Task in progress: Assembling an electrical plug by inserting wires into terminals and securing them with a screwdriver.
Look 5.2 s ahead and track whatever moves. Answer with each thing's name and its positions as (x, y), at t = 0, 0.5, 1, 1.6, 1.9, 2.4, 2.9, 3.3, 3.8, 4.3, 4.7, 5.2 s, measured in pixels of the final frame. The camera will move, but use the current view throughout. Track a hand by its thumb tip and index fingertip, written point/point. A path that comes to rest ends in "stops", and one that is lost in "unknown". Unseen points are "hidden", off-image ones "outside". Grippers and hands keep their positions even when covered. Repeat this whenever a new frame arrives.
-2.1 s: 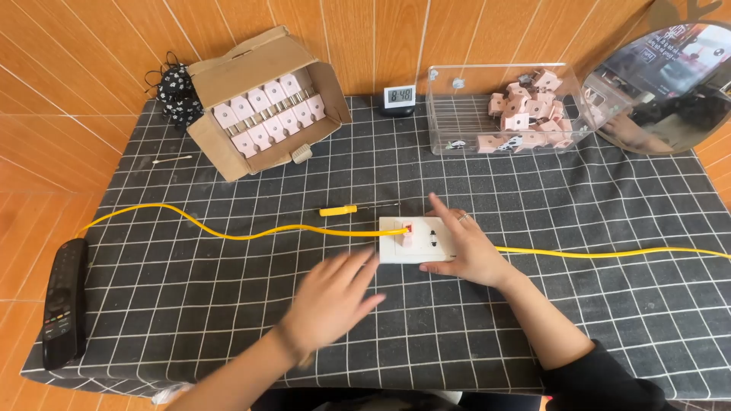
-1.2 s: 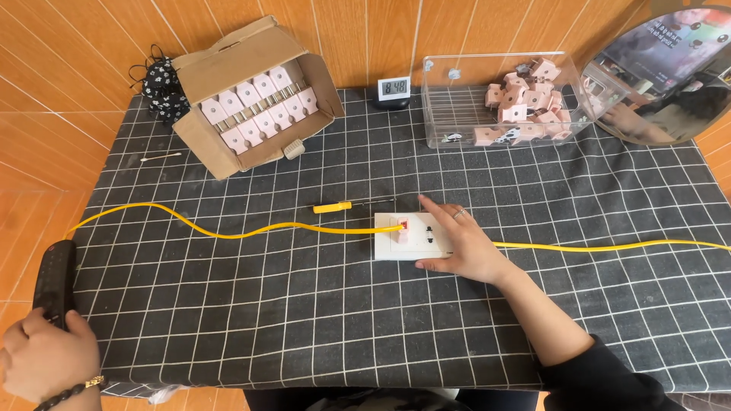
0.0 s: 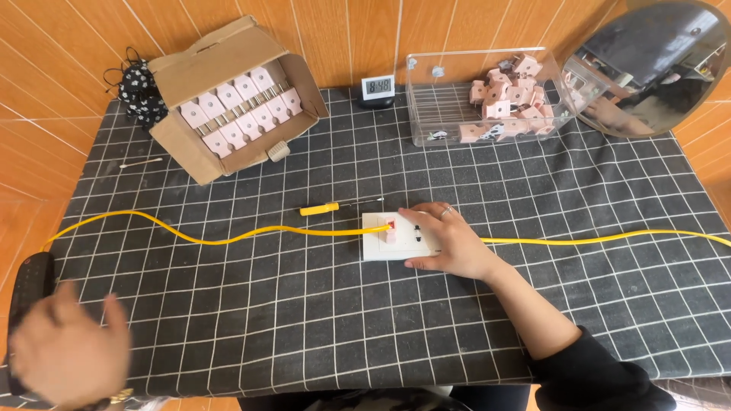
pink plug with yellow cable: (389, 229) (389, 229) (389, 229) (389, 229) (389, 229) (392, 231) (430, 213) (425, 216) (413, 220) stops
left hand: (107, 299)/(68, 286) (356, 306)/(340, 256) (397, 247)/(384, 196) (392, 254)/(382, 197) (391, 257)/(383, 205) (398, 261)/(388, 214) (397, 262)/(387, 217) (389, 250)/(379, 202) (388, 248)/(374, 188) stops
right hand: (409, 265)/(402, 212) (408, 263)/(401, 210) (406, 264)/(404, 208) (406, 266)/(410, 191) (405, 265)/(402, 208) (391, 252)/(394, 221) (417, 219)/(416, 197) (413, 229)/(413, 208) (408, 236)/(411, 201) (405, 254)/(414, 185) (402, 256)/(413, 193) (403, 255)/(418, 188)

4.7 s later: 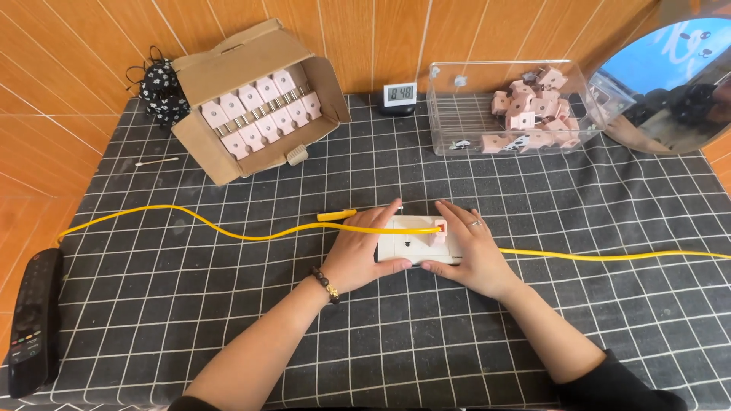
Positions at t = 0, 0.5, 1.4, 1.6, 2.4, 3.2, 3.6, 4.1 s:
right hand: (422, 270)/(436, 205) (424, 269)/(442, 200) (422, 271)/(429, 212) (423, 269)/(446, 193) (422, 271)/(429, 211) (421, 269)/(429, 213) (422, 269)/(446, 195) (423, 270)/(446, 194)

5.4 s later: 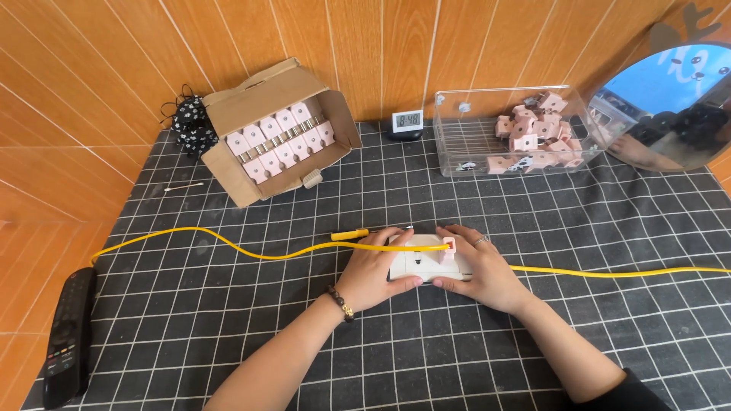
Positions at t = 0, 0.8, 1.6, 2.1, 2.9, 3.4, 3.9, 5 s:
right hand: (434, 284)/(437, 228) (435, 286)/(453, 213) (435, 286)/(445, 217) (433, 286)/(440, 227) (433, 287)/(438, 229) (433, 285)/(442, 220) stops

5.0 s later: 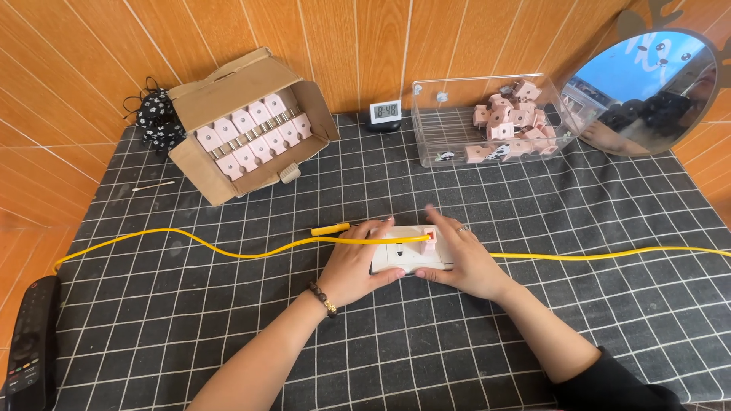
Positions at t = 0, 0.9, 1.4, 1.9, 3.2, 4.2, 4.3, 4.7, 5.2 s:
right hand: (417, 276)/(426, 207) (417, 277)/(419, 220) (416, 277)/(419, 222) (417, 277)/(430, 205) (416, 277)/(420, 221) (417, 278)/(420, 220) (417, 278)/(423, 214) stops

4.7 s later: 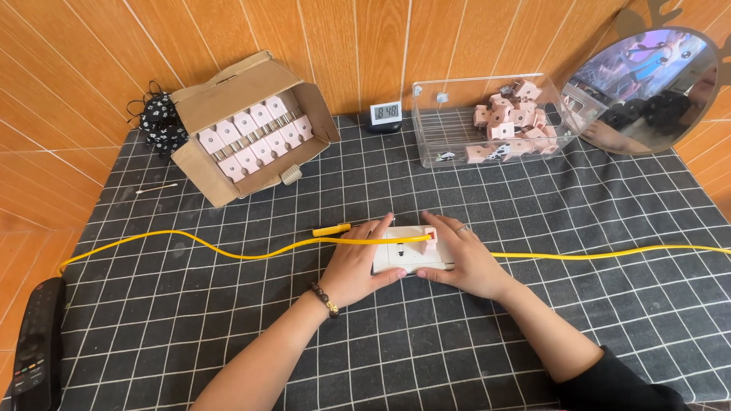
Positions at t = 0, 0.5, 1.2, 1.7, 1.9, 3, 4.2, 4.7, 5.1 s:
right hand: (416, 277)/(423, 215) (416, 276)/(424, 211) (417, 277)/(423, 216) (418, 277)/(421, 221) (418, 276)/(429, 207) (417, 278)/(423, 213) (419, 276)/(426, 209) (418, 277)/(430, 207) (418, 277)/(436, 203)

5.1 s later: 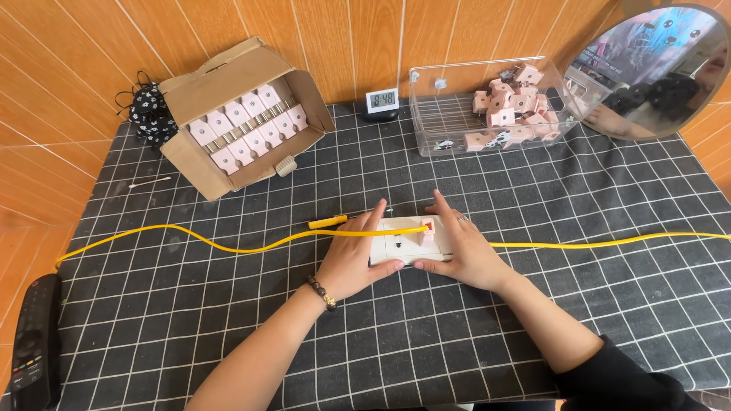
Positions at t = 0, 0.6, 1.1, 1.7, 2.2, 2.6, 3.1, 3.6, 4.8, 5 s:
pink plug with yellow cable: (426, 232) (426, 232) (426, 232) (426, 232) (426, 232) (412, 248) (378, 228) (382, 224) (453, 208) (448, 210)
white power strip: (409, 241) (409, 241) (409, 241) (409, 241) (409, 241) (409, 241) (409, 242) (496, 188) (564, 189) (564, 189)
left hand: (400, 262)/(387, 205) (400, 261)/(384, 202) (401, 264)/(390, 206) (400, 263)/(391, 211) (402, 266)/(397, 239) (419, 295)/(439, 259) (381, 248)/(397, 226) (383, 240)/(404, 231) (407, 271)/(420, 259) (344, 216)/(355, 204)
right hand: (415, 269)/(434, 193) (416, 269)/(424, 203) (416, 270)/(429, 197) (417, 271)/(429, 196) (417, 272)/(425, 199) (412, 272)/(414, 212) (410, 273)/(418, 204) (485, 207)/(519, 179) (457, 208)/(445, 201) (455, 211)/(442, 197)

